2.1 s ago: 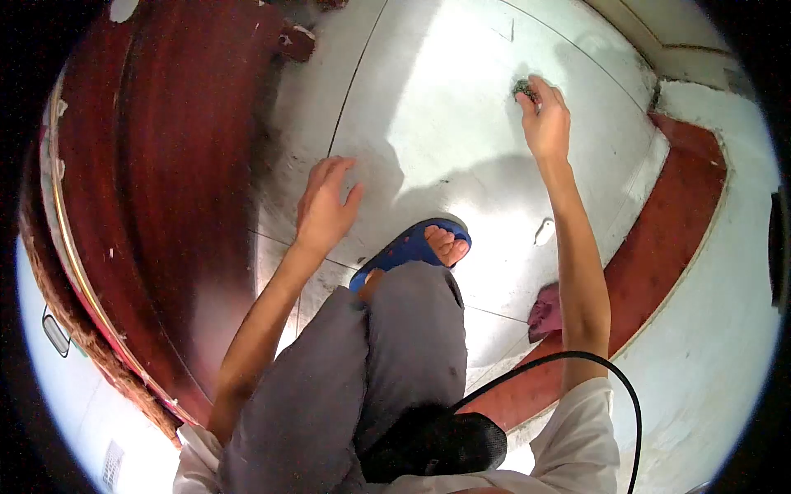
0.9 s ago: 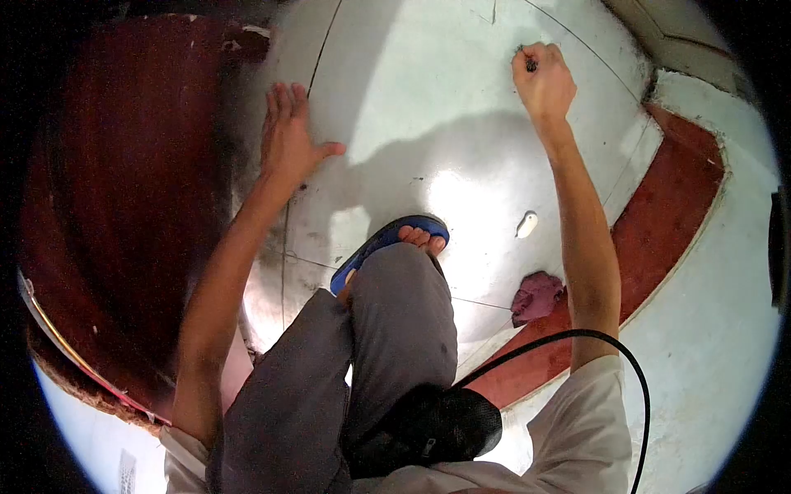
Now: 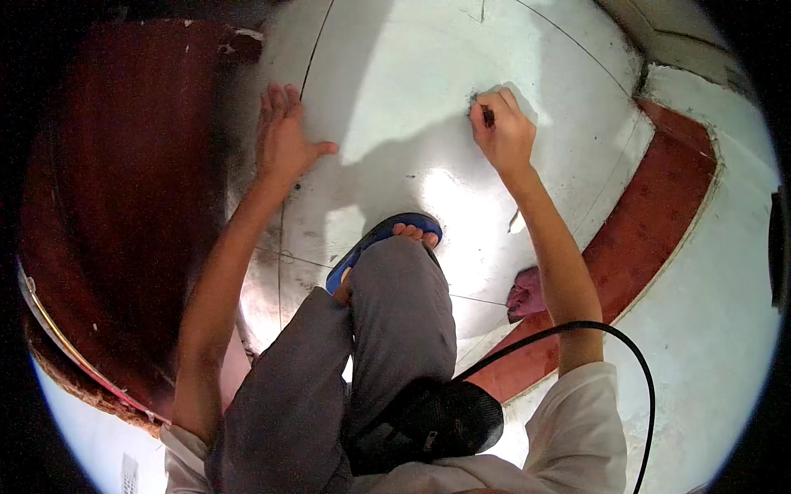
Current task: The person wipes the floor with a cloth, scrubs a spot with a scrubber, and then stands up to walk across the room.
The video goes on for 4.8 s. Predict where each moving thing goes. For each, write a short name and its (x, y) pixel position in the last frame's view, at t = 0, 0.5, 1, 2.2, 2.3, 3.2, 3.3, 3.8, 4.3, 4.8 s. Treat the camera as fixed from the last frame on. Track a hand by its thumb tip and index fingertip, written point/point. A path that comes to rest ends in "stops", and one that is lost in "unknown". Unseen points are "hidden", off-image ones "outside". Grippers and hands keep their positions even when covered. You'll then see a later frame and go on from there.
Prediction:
steel wool scrubber: (486, 114) (520, 94) (491, 134) (535, 123) (535, 127) (538, 124) (525, 129) (525, 133) (496, 170) (521, 203)
right hand: (479, 103)/(481, 102) (506, 86)/(515, 83) (482, 123)/(487, 120) (529, 120)/(537, 107) (527, 122)/(534, 112) (515, 121)/(519, 115) (512, 116)/(517, 109) (517, 124)/(518, 116) (482, 159)/(485, 154) (537, 214)/(523, 185)

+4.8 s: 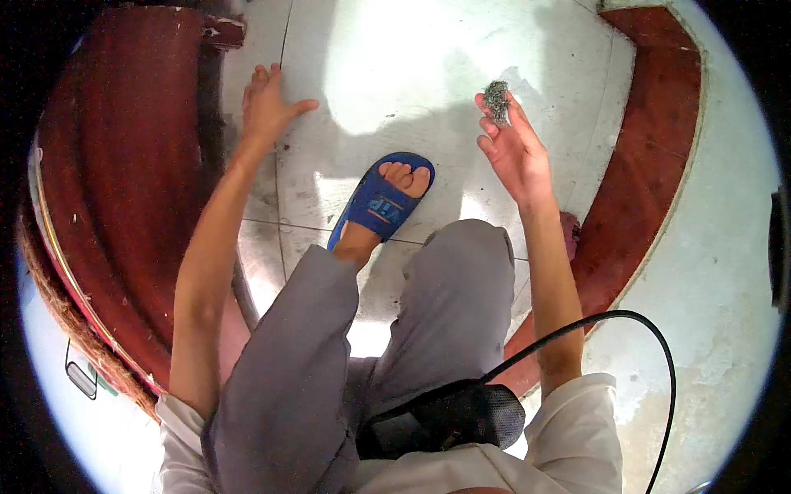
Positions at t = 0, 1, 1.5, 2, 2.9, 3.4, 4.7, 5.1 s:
steel wool scrubber: (497, 101) (496, 141) (462, 105) (450, 98) (460, 69) (443, 98) (456, 70) (473, 58)
left hand: (313, 100)/(272, 60) (315, 101)/(272, 63) (313, 100)/(271, 62) (312, 101)/(272, 61) (438, 409)/(463, 403) (401, 480)/(455, 480) (314, 192)/(306, 146) (328, 205)/(323, 156)
right hand: (514, 105)/(495, 87) (476, 133)/(486, 127) (447, 100)/(446, 82) (444, 92)/(444, 82) (452, 66)/(451, 64) (435, 97)/(432, 90) (455, 69)/(446, 65) (473, 53)/(468, 48)

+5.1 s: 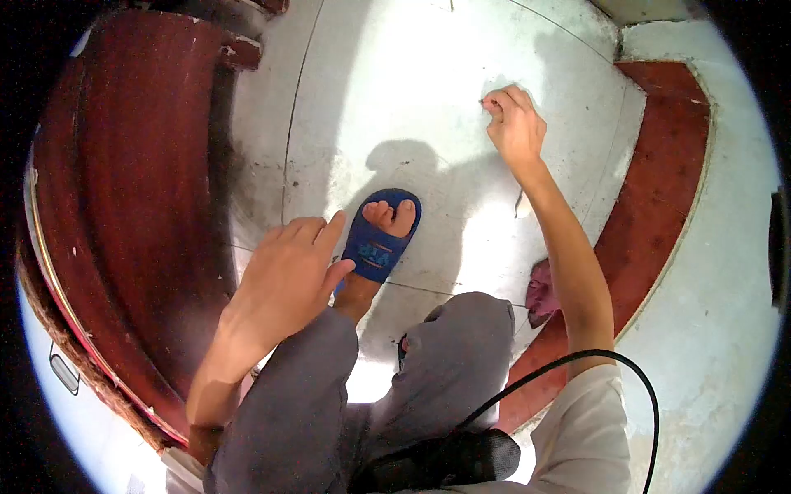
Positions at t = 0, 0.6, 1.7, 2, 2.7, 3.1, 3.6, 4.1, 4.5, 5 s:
steel wool scrubber: (492, 109) (489, 86) (433, 219) (425, 203) (409, 116) stops
small white blade scraper: (522, 204) (522, 204) (523, 200) (525, 192) (490, 196) (491, 177) (516, 117) stops
left hand: (345, 263)/(341, 211) (385, 274)/(396, 218) (425, 224)/(428, 208) (419, 215)/(427, 201) (471, 206)/(477, 187) (435, 187)/(429, 179) (393, 233)/(392, 226) (401, 234)/(398, 227) stops
right hand: (492, 103)/(487, 98) (472, 82)/(471, 78) (517, 204)/(537, 192) (512, 187)/(519, 180) (480, 205)/(475, 186) (482, 184)/(481, 173) (508, 109)/(517, 106) stops

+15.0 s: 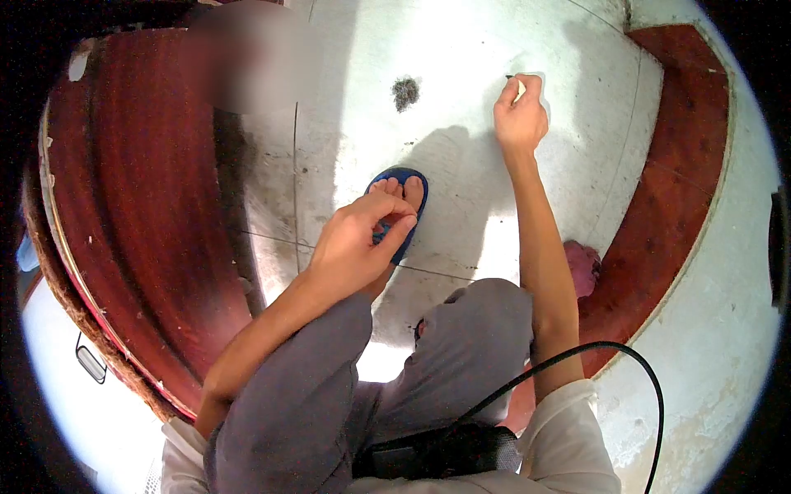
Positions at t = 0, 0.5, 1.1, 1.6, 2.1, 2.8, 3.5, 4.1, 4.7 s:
small white blade scraper: (519, 89) (520, 88) (521, 90) (519, 89) (521, 115) (525, 177) (525, 177) hidden hidden
left hand: (410, 220)/(407, 212) (408, 219)/(407, 211) (408, 223)/(407, 213) (406, 222)/(405, 213) (418, 221)/(415, 210) (440, 190)/(436, 181) unknown
right hand: (511, 81)/(519, 80) (511, 82)/(519, 80) (512, 82)/(519, 81) (512, 81)/(518, 80) (522, 114)/(526, 104) (548, 245)/(561, 217) outside outside outside

